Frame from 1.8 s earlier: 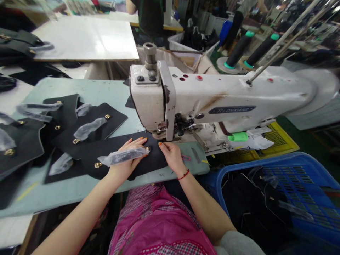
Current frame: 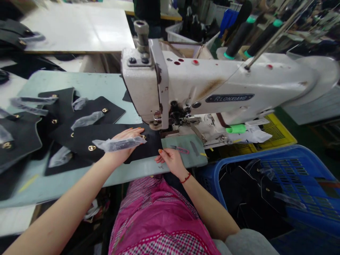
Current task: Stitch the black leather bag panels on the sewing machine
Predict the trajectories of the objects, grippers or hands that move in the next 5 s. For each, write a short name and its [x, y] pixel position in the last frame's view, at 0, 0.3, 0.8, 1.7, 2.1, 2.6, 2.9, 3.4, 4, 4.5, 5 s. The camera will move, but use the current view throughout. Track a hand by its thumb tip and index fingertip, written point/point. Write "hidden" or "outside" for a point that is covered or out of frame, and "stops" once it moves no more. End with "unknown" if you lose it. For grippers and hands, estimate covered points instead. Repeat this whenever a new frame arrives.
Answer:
black leather bag panel with wrapped handle: [118, 144] [118, 144] [117, 141] [132, 133] [131, 137] [131, 134] [129, 134] [130, 135] [128, 135] [127, 139] [131, 154]
left hand: [141, 141]/[144, 135] [141, 141]/[143, 136] [141, 136]/[143, 133] [139, 124]/[131, 129] [152, 136]/[155, 139] [154, 133]/[147, 144] [155, 133]/[152, 138] [156, 133]/[151, 140] [155, 131]/[151, 138] [155, 128]/[153, 137] [153, 131]/[157, 139]
right hand: [159, 150]/[157, 159] [159, 150]/[157, 160] [158, 144]/[156, 156] [155, 130]/[153, 141] [156, 130]/[153, 140] [156, 133]/[153, 141] [155, 132]/[155, 139] [161, 148]/[159, 153] [159, 153]/[159, 159] [160, 155]/[160, 160] [166, 151]/[165, 149]

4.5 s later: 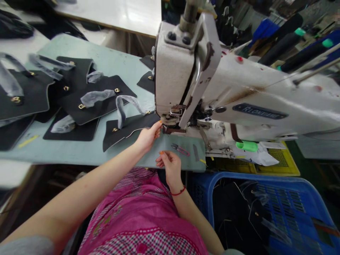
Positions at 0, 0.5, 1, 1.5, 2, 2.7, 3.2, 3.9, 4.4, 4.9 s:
black leather bag panel with wrapped handle: [133, 125] [133, 141] [133, 140] [133, 148] [155, 160] [155, 163] [151, 165] [152, 166] [151, 155] [153, 142]
left hand: [163, 122]/[159, 130] [160, 124]/[162, 134] [160, 120]/[164, 114] [162, 125]/[166, 121] [165, 127]/[162, 125] [153, 146]/[155, 141] [155, 144]/[152, 141] [157, 141]/[155, 140] [156, 132]/[155, 131] [157, 124]/[155, 123]
right hand: [161, 151]/[159, 155] [168, 148]/[167, 145] [156, 124]/[151, 132] [156, 127]/[155, 138] [161, 130]/[163, 141] [160, 155]/[159, 160] [162, 155]/[159, 159] [163, 152]/[165, 163] [162, 142]/[165, 153] [163, 132]/[164, 143]

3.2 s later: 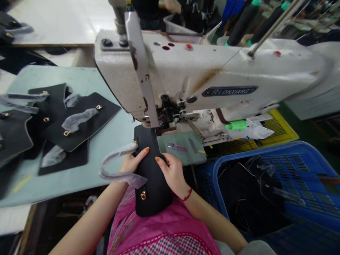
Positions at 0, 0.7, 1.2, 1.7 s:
black leather bag panel with wrapped handle: [150, 170] [151, 171] [148, 160] [146, 148]
left hand: [149, 148]/[147, 147] [149, 145]/[149, 145] [147, 137]/[147, 136] [146, 129]/[145, 128]
right hand: [157, 158]/[156, 162] [157, 154]/[163, 164] [154, 145]/[160, 155] [152, 135]/[157, 145]

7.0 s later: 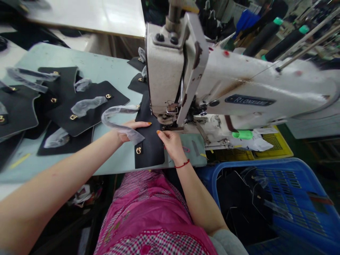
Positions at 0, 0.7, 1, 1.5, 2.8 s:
right hand: [157, 131]/[160, 141] [157, 130]/[163, 141] [158, 129]/[161, 140] [158, 128]/[162, 139] [166, 126]/[168, 135]

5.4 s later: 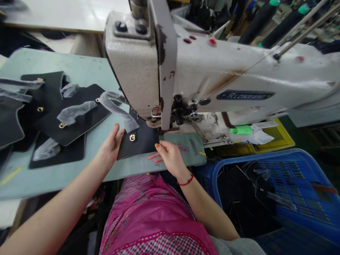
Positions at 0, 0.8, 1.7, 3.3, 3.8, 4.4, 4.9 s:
black leather bag panel with wrapped handle: [138, 124] [142, 126] [142, 128] [131, 111] [122, 136] [124, 138] [119, 138]
left hand: [122, 125]/[135, 128] [149, 145]/[150, 146] [153, 147]/[148, 157] [150, 127]/[146, 136] [152, 128]/[158, 145] [119, 155]/[120, 138] [140, 150]/[145, 126]
right hand: [154, 144]/[156, 151] [159, 148]/[154, 155] [155, 146]/[157, 157] [154, 139]/[151, 146] [159, 142]/[162, 151] [148, 129]/[154, 144] [151, 132]/[156, 144]

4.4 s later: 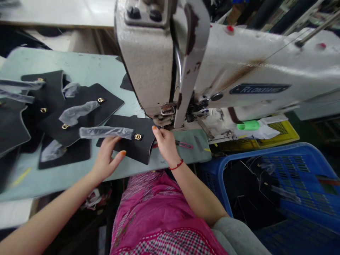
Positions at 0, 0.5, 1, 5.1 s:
black leather bag panel with wrapped handle: [129, 137] [125, 137] [125, 143] [119, 133]
left hand: [125, 154]/[125, 137] [146, 149]/[149, 124] [151, 148]/[149, 124] [157, 123]/[153, 131]
right hand: [154, 128]/[159, 142] [156, 130]/[162, 142] [158, 127]/[164, 139] [157, 151]/[156, 159]

